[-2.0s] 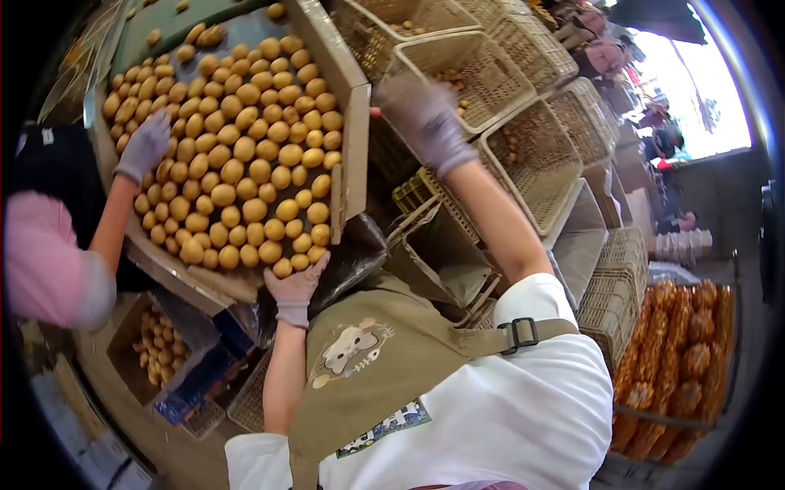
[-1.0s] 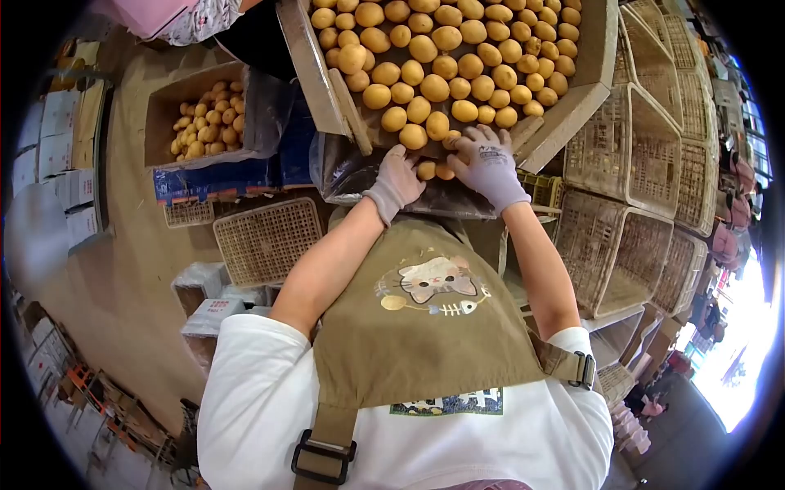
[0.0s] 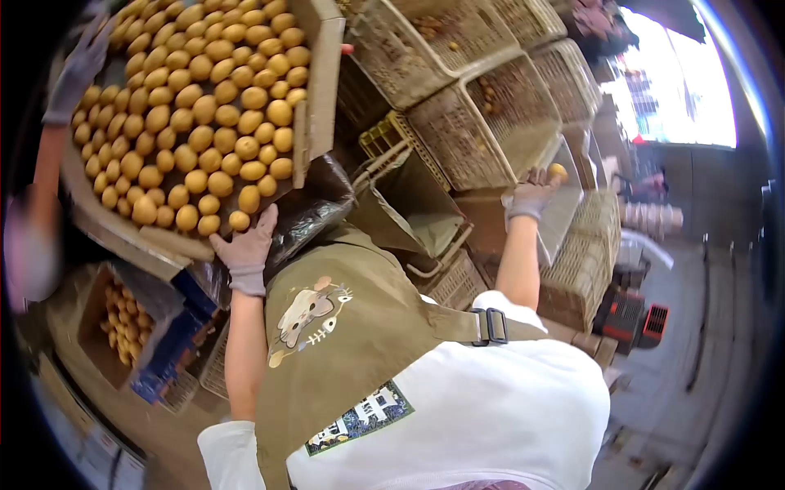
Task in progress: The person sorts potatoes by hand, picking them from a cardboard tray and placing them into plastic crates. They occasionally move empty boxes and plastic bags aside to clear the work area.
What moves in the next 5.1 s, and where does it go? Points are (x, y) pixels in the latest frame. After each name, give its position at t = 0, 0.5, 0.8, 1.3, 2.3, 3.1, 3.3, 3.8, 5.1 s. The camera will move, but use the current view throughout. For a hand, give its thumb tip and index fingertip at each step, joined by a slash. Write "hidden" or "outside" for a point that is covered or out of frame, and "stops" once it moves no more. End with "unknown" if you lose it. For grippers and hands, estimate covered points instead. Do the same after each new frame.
yellow potato: hidden hidden (213, 201) (219, 211) (572, 200) hidden hidden hidden hidden
left hand: (207, 229)/(239, 198) (228, 220)/(244, 213) (199, 239)/(225, 217) (198, 240)/(230, 200) (200, 230)/(236, 199) (209, 230)/(237, 206) (209, 229)/(243, 200) (203, 230)/(235, 190) (204, 203)/(234, 170)
right hand: (551, 170)/(546, 167) (264, 192)/(249, 171) (252, 211)/(233, 190) (229, 216)/(210, 202) (533, 152)/(530, 146) (244, 106)/(242, 62) (247, 122)/(239, 70) (248, 156)/(249, 131) (427, 208)/(433, 190)

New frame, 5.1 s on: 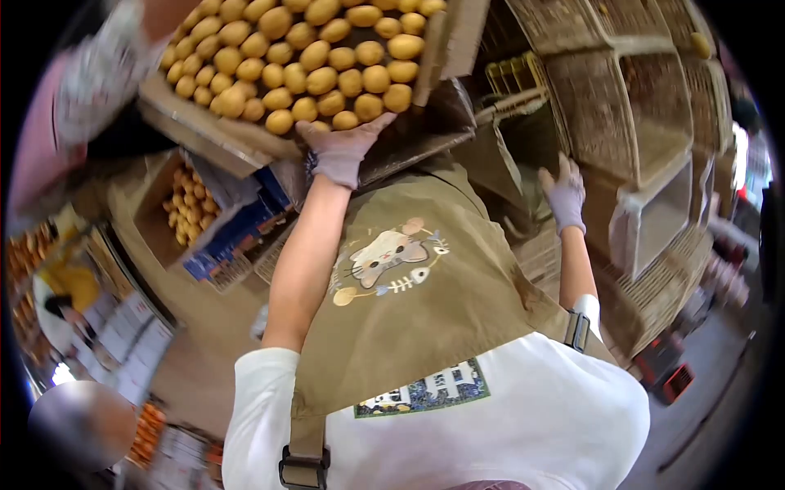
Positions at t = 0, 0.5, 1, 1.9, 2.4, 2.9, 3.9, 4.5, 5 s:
left hand: (301, 99)/(344, 67) (314, 101)/(358, 100) (304, 102)/(363, 120) (294, 114)/(341, 86) (291, 127)/(338, 102) (303, 135)/(327, 117) (290, 135)/(329, 111) (296, 137)/(333, 104) (297, 144)/(331, 119)
right hand: (549, 170)/(561, 154) (421, 180)/(418, 179) (369, 125)/(370, 123) (526, 163)/(533, 142) (379, 125)/(361, 102) (378, 122)/(359, 97) (372, 133)/(350, 110) (338, 46)/(322, 23) (323, 54)/(322, 28)

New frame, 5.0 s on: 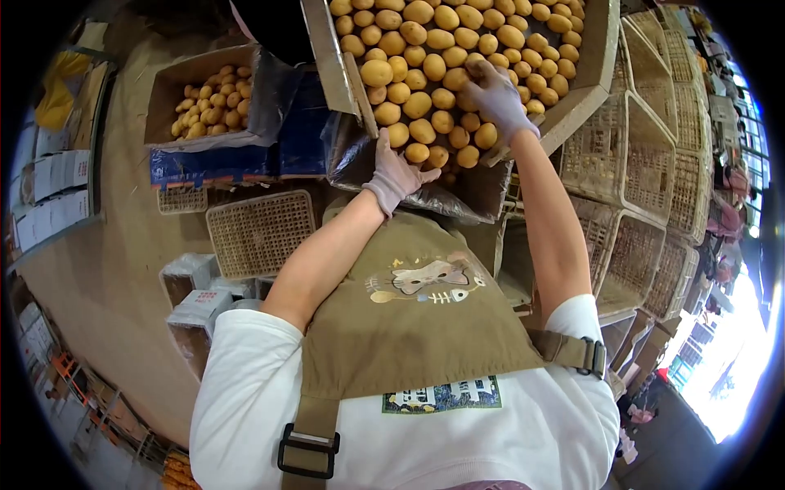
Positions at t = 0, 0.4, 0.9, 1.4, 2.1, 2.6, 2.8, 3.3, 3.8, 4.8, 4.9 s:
large oval yellow potato: hidden (513, 47) (513, 47) (513, 47) (513, 47) (513, 47) (513, 47) (516, 61) (555, 113) (566, 137) (575, 129)
yellow potato: (476, 66) (541, 177) hidden hidden hidden hidden hidden hidden hidden hidden hidden
small yellow potato: hidden hidden hidden (506, 81) (652, 122) hidden hidden hidden hidden hidden hidden
left hand: (383, 124)/(413, 129) (385, 125)/(417, 129) (402, 132)/(413, 128) (388, 113)/(428, 121) (386, 112)/(432, 117) (386, 114)/(431, 116) (391, 115)/(428, 119) (399, 118)/(413, 132) (387, 111)/(439, 119) stops
right hand: (465, 82)/(473, 65) (519, 192)/(533, 181) (466, 146)/(474, 125) (498, 85)/(501, 70) (629, 124)/(642, 115) (487, 155)/(491, 133) (482, 138)/(488, 115) (477, 86)/(488, 71) (540, 131)/(520, 114) (558, 139)/(538, 131) (559, 139)/(545, 127)

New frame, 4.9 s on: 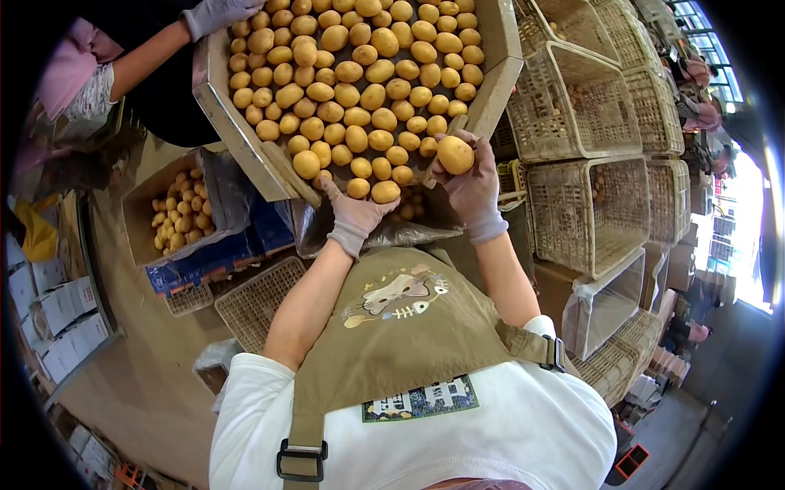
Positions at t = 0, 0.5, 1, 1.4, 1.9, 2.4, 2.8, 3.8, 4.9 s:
large oval yellow potato: (455, 154) (482, 150) (489, 153) (520, 161) (623, 308) stops
left hand: (318, 175)/(368, 161) (318, 174)/(370, 159) (318, 174)/(371, 164) (317, 173)/(367, 161) (318, 173)/(367, 163) (316, 177)/(363, 161) (358, 189)/(358, 170) (334, 182)/(351, 171) (323, 176)/(360, 157)
right hand: (475, 143)/(459, 136) (456, 169)/(481, 129) (478, 165)/(485, 131) (543, 157)/(497, 139) (602, 207)/(596, 191) (407, 178)/(406, 159) (393, 184)/(391, 167) (387, 161)/(386, 131) (495, 179)/(494, 160)

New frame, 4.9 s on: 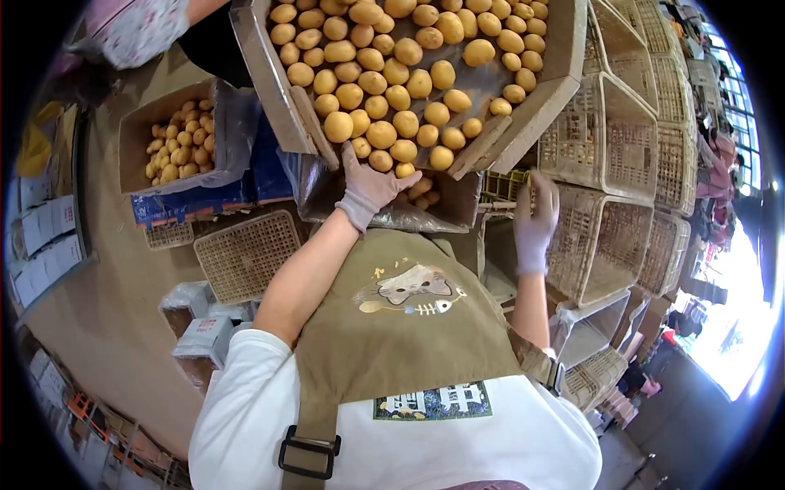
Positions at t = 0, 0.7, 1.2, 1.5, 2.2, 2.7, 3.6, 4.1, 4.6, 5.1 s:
large yellow potato: (478, 53) (500, 105) hidden hidden hidden hidden hidden hidden hidden hidden
oblong yellow potato: hidden (451, 32) (451, 32) (451, 32) (514, 92) hidden hidden hidden hidden hidden
round yellow potato: (339, 126) (339, 126) (339, 126) (339, 126) (339, 126) (339, 126) (339, 126) (341, 133) (514, 228) (549, 197)
left hand: (349, 138)/(392, 127) (345, 135)/(390, 127) (359, 132)/(398, 131) (348, 136)/(392, 128) (349, 135)/(391, 130) (351, 130)/(391, 123) (355, 153)/(372, 148) (389, 162)/(391, 137) (343, 149)/(380, 141) (356, 144)/(385, 135)
right hand: (526, 190)/(532, 171) (509, 110)/(498, 82) (626, 283)/(624, 272) (479, 41)/(489, 24) (542, 92)/(523, 69) unknown

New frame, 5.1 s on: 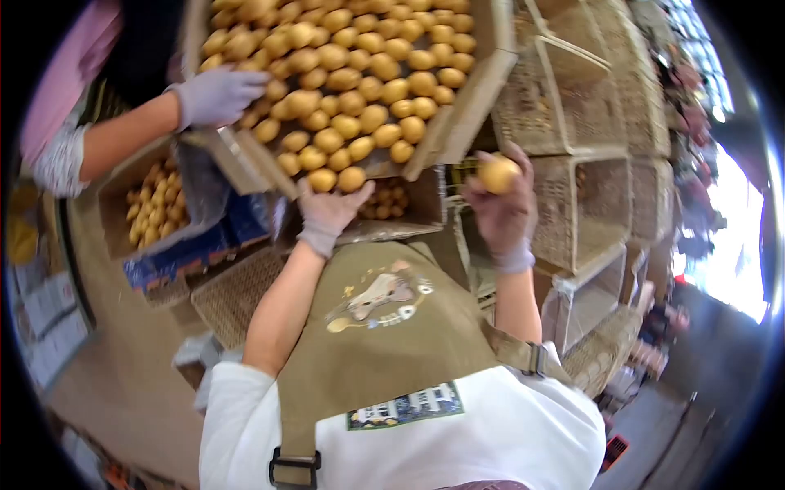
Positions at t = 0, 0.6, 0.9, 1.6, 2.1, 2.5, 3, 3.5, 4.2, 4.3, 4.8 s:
yellow potato: hidden hidden hidden (329, 61) (331, 72) (360, 93) hidden hidden hidden hidden hidden
yellow potato: hidden hidden hidden hidden hidden hidden hidden (294, 111) (294, 111) (294, 111) (488, 154)
left hand: (307, 172)/(334, 155) (312, 167)/(343, 155) (326, 174)/(342, 170) (295, 173)/(336, 167) (293, 170)/(339, 151) (295, 165)/(336, 145) (293, 168)/(339, 148) (294, 171)/(332, 154) (293, 170)/(332, 158) (300, 170)/(338, 159) (306, 170)/(330, 153)
right hand: (513, 183)/(509, 148) (583, 232)/(604, 220) (384, 175)/(374, 141) (338, 102)/(343, 81) (320, 104)/(338, 90) (379, 92)/(362, 75) (619, 9)/(657, 10) (342, 198)/(320, 177) (364, 148)/(360, 133) (340, 124)/(338, 102) (518, 161)/(494, 134)

